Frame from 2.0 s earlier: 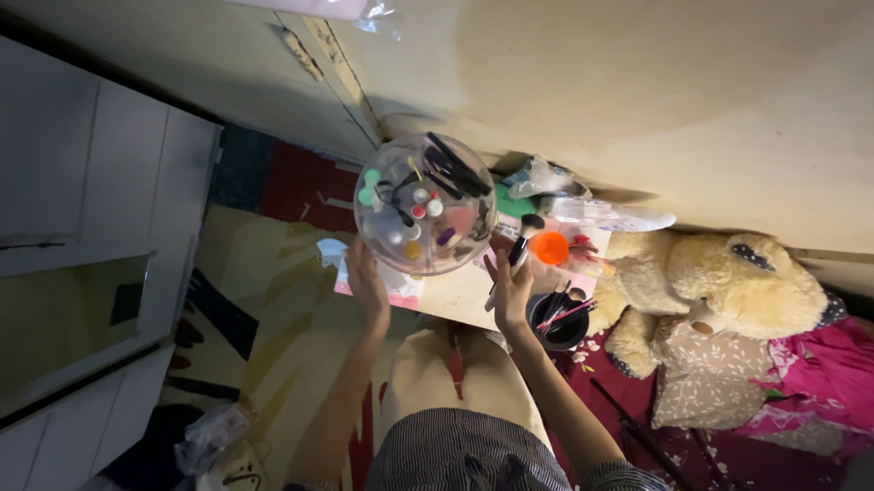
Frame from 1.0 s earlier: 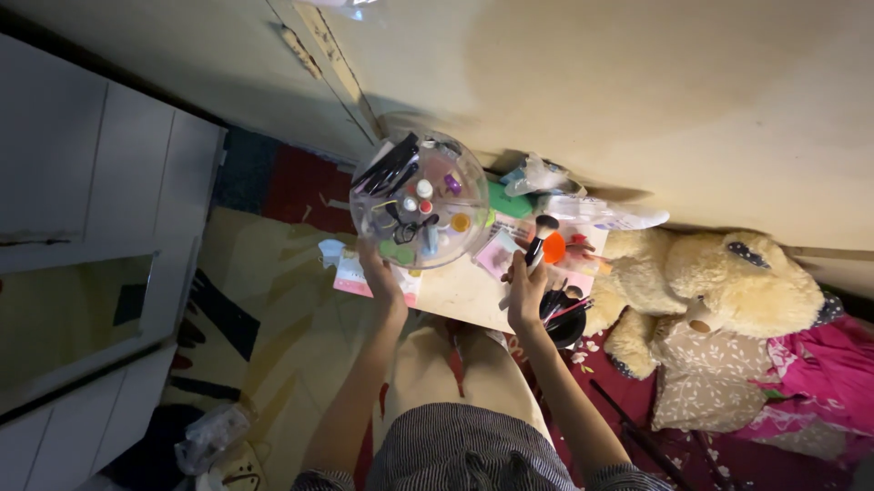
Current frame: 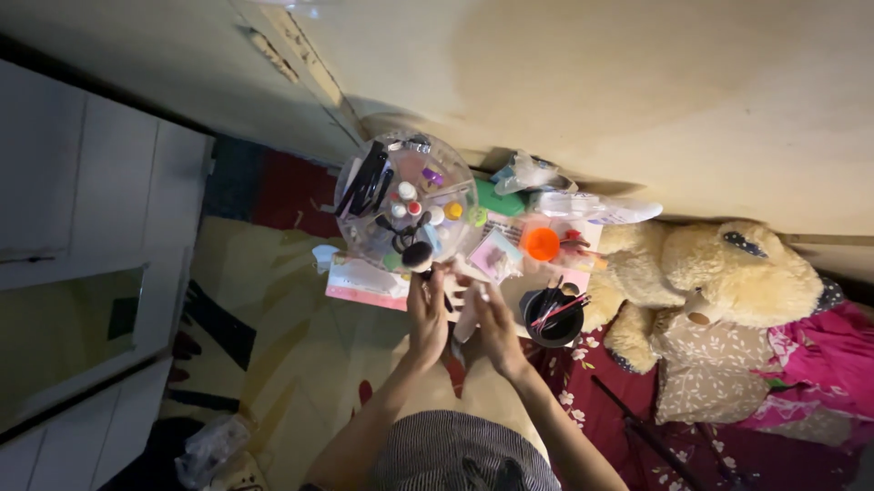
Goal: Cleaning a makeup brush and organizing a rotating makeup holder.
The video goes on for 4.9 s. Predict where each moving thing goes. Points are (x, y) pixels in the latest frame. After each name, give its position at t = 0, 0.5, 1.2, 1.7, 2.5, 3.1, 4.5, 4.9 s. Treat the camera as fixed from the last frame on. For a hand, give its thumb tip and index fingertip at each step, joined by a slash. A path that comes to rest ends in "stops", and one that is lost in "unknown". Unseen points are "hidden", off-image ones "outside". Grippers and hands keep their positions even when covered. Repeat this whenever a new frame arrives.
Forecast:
clear round rotating makeup organizer: (406, 200) (406, 200) (406, 200) (406, 200) (428, 184) (425, 188) (431, 199) (431, 199)
large black makeup brush: (421, 269) (434, 269) (359, 211) (333, 198) (369, 123) (363, 138) (413, 228) (366, 223)
crumpled white tissue: (468, 316) (516, 300) (511, 218) (530, 210) (478, 187) (468, 175) (461, 194) (455, 213)
black eyelash curler: (404, 237) (404, 237) (404, 237) (404, 237) (404, 237) (404, 237) (445, 222) (425, 230)
left hand: (438, 275)/(446, 267) (445, 277)/(445, 270) (378, 220)/(373, 204) (349, 205)/(334, 182) (381, 135)/(371, 122) (365, 150)/(362, 137) (419, 231)/(412, 226) (398, 221)/(394, 221)
right hand: (478, 300)/(475, 283) (530, 284)/(527, 257) (518, 225)/(520, 211) (530, 229)/(534, 215) (491, 211)/(484, 209) (481, 194)/(467, 185) (472, 211)/(459, 198) (479, 223)/(457, 218)

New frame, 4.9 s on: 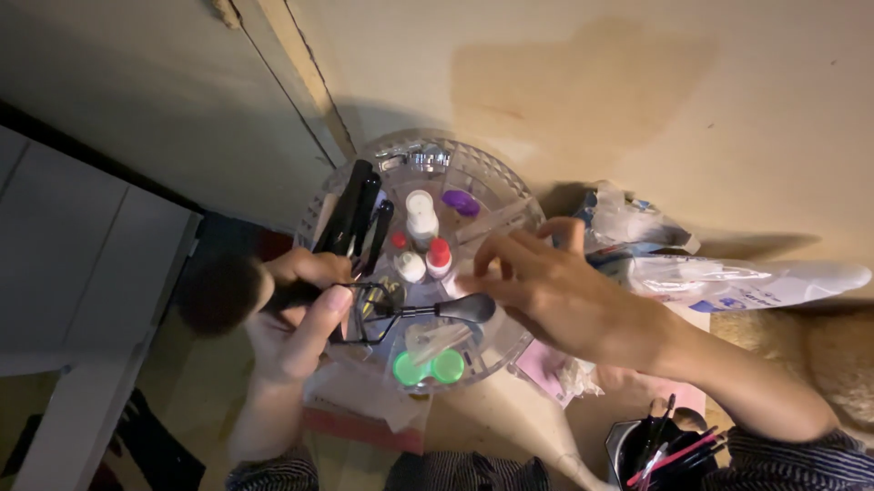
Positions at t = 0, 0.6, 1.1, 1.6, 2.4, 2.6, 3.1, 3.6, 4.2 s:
large black makeup brush: (269, 293) (242, 298) (231, 291) (228, 297) (217, 300) (216, 303) (214, 295) (213, 290) (211, 288)
crumpled white tissue: (462, 280) (477, 299) (489, 316) (496, 322) (472, 245) (466, 225) (480, 219) (454, 272) (470, 284)
black eyelash curler: (399, 311) (390, 314) (378, 298) stops
left hand: (341, 292)/(334, 290) (334, 295)/(327, 295) (328, 287)/(319, 290) (330, 291)/(321, 294) (328, 297)/(314, 288) (325, 295)/(313, 300) (326, 294)/(311, 293) (318, 287)/(314, 283) (313, 289)/(311, 302)
right hand: (509, 299)/(466, 288) (533, 316)/(500, 309) (546, 327)/(494, 327) (552, 348)/(495, 329) (529, 235)/(495, 216) (522, 254)/(461, 231) (526, 249)/(482, 224) (481, 298)/(445, 277) (493, 321)/(446, 293)

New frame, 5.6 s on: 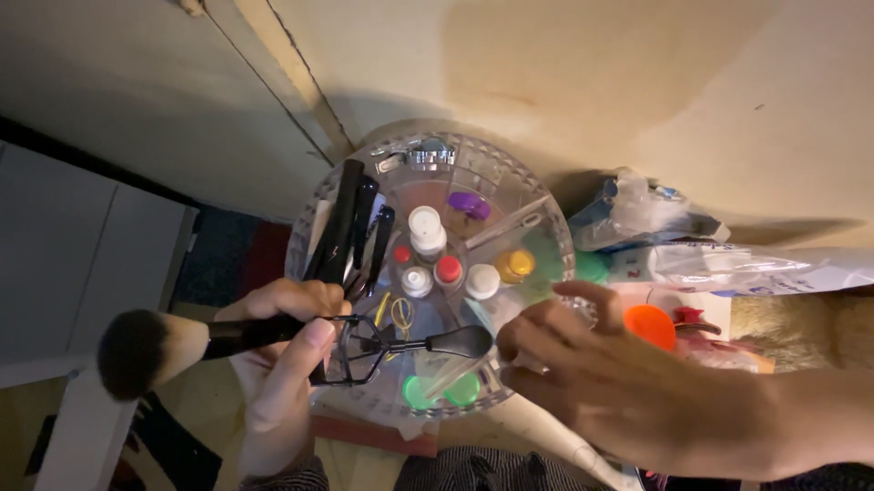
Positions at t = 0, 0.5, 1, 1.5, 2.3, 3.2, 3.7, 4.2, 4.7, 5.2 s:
large black makeup brush: (209, 340) (214, 350) (229, 347) (214, 341) (212, 346) (212, 351) (212, 349) (200, 334) (211, 324) (209, 268)
crumpled white tissue: (526, 360) (542, 324) (502, 295) (547, 253) (482, 296) (537, 203) (572, 204) (539, 306) (531, 302) (546, 297)
black eyelash curler: (389, 346) (389, 357) (398, 362) (390, 356) (391, 361) (387, 367) (387, 365) (378, 353) (381, 349) (381, 317)
left hand: (326, 326)/(319, 331) (335, 332)/(324, 339) (342, 330)/(334, 331) (332, 326)/(324, 329) (331, 332)/(321, 337) (330, 338)/(324, 330) (332, 333)/(323, 333) (318, 326)/(312, 327) (324, 316)/(321, 308) (309, 267)/(305, 258)
right hand: (569, 399)/(499, 372) (560, 365)/(493, 323) (534, 303)/(468, 266) (581, 287)/(557, 264) (551, 360)/(447, 307) (528, 290)/(518, 238) (530, 281)/(515, 241) (539, 413)/(502, 374) (537, 384)/(501, 364) (571, 289)/(544, 271)

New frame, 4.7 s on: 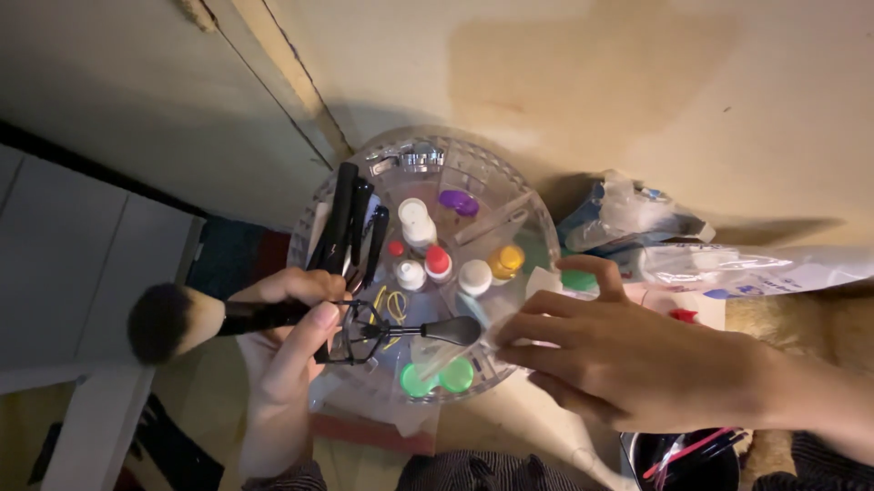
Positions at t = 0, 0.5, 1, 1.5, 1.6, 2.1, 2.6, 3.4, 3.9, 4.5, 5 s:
large black makeup brush: (224, 318) (223, 266) (244, 255) (391, 269) (404, 261) (370, 253) (498, 304) (500, 216) (507, 248) (492, 247) (503, 265)
crumpled white tissue: (526, 300) (540, 294) (639, 287) (635, 285) (633, 286) (630, 281) (660, 266) (683, 280) (688, 287) (693, 299) (698, 300)
black eyelash curler: (384, 331) (382, 293) (384, 282) (443, 312) (444, 313) (385, 328) stops
left hand: (329, 313)/(327, 306) (316, 267)/(313, 259) (330, 248)/(322, 254) (418, 273)/(394, 280) (424, 271)/(398, 282) (419, 288)/(389, 263) (487, 328)/(469, 279) (501, 250)/(504, 226) (489, 261)/(500, 254) (483, 272)/(478, 269) (495, 285)/(489, 289)
right hand: (532, 378)/(497, 360) (562, 287)/(537, 269) (670, 286)/(647, 260) (670, 280)/(646, 261) (669, 281)/(647, 263) (664, 278)/(639, 257) (680, 263)/(636, 239) (698, 274)/(667, 255) (706, 281)/(677, 258) (706, 293)/(674, 275) (714, 295)/(683, 272)

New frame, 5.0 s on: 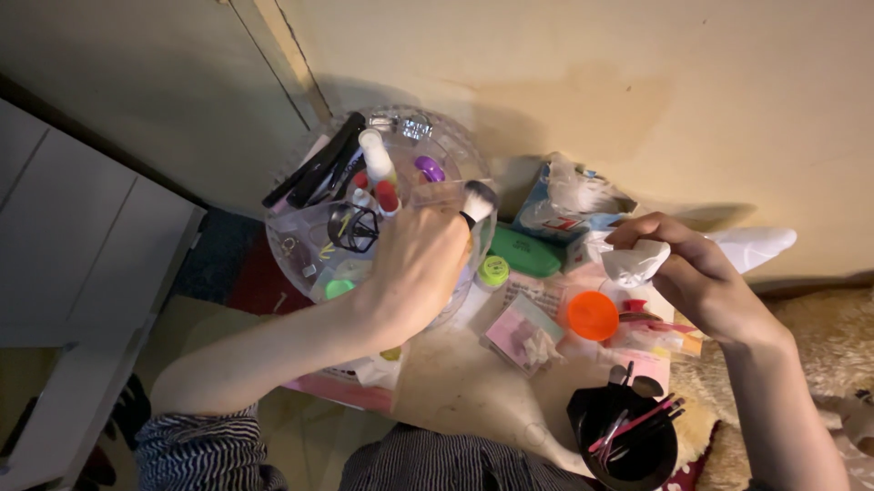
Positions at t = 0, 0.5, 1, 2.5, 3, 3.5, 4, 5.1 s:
clear round rotating makeup organizer: (381, 217) (381, 217) (381, 217) (394, 204) (390, 204) (397, 206) stops
large black makeup brush: (468, 218) (461, 214) (308, 267) (435, 326) (434, 318) (439, 316) (425, 303) (428, 286)
crumpled white tissue: (635, 262) (621, 255) (496, 177) (509, 253) (520, 208) (497, 212) (478, 225) hidden
left hand: (461, 235)/(456, 239) (452, 232)/(443, 221) (341, 288)/(339, 253) (465, 346)/(426, 295) (449, 345)/(422, 294) (440, 330)/(425, 299) (427, 323)/(410, 292) (438, 307)/(419, 274)
right hand: (648, 257)/(623, 238) (639, 267)/(621, 225) (542, 184)/(516, 168) (536, 277)/(539, 273) (540, 220)/(529, 212) (555, 237)/(499, 220) (549, 275)/(513, 219) (466, 318)/(453, 310)

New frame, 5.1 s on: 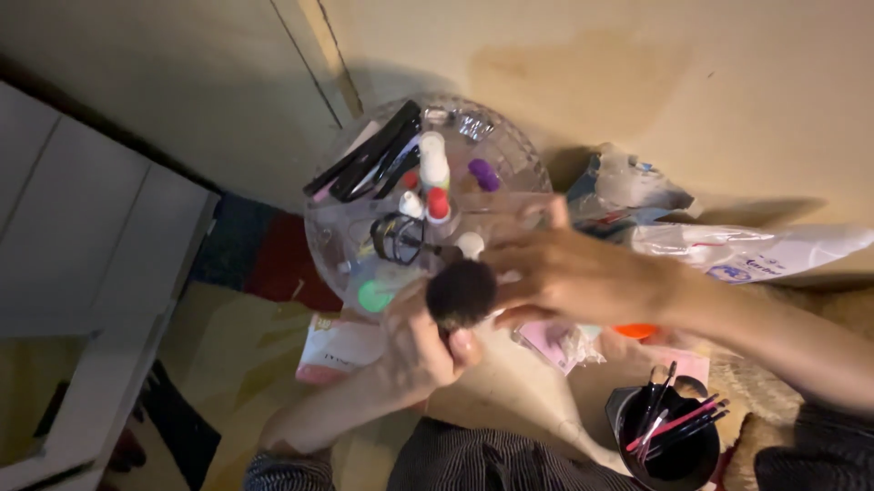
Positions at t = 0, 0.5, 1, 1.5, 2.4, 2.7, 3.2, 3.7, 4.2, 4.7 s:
clear round rotating makeup organizer: (427, 214) (419, 198) (416, 195) (416, 198) (417, 201) (415, 212) (415, 212) (415, 212) (415, 212) (431, 222)
large black makeup brush: (457, 300) (455, 308) (456, 320) (457, 318) (454, 314) (430, 301) (509, 211) (509, 223) (511, 249) (511, 249)
crumpled white tissue: hidden (548, 164) (534, 172) (513, 194) (548, 178) (613, 153) (708, 219) (707, 234) (621, 240) (561, 275)
left hand: (468, 322)/(448, 287) (457, 328)/(436, 292) (465, 334)/(437, 298) (461, 332)/(439, 298) (456, 332)/(435, 297) (445, 330)/(428, 286) (508, 243)/(494, 212) (505, 260)/(491, 230) (173, 113)/(228, 85) (317, 93)/(384, 90)
right hand: (498, 333)/(483, 324) (575, 164)/(559, 147) (554, 193)/(543, 156) (530, 204)/(529, 195) (550, 196)/(589, 190) (613, 176)/(622, 175) (704, 236)/(705, 223) (699, 251)/(699, 251) (622, 250)/(640, 207) (567, 282)/(572, 248)

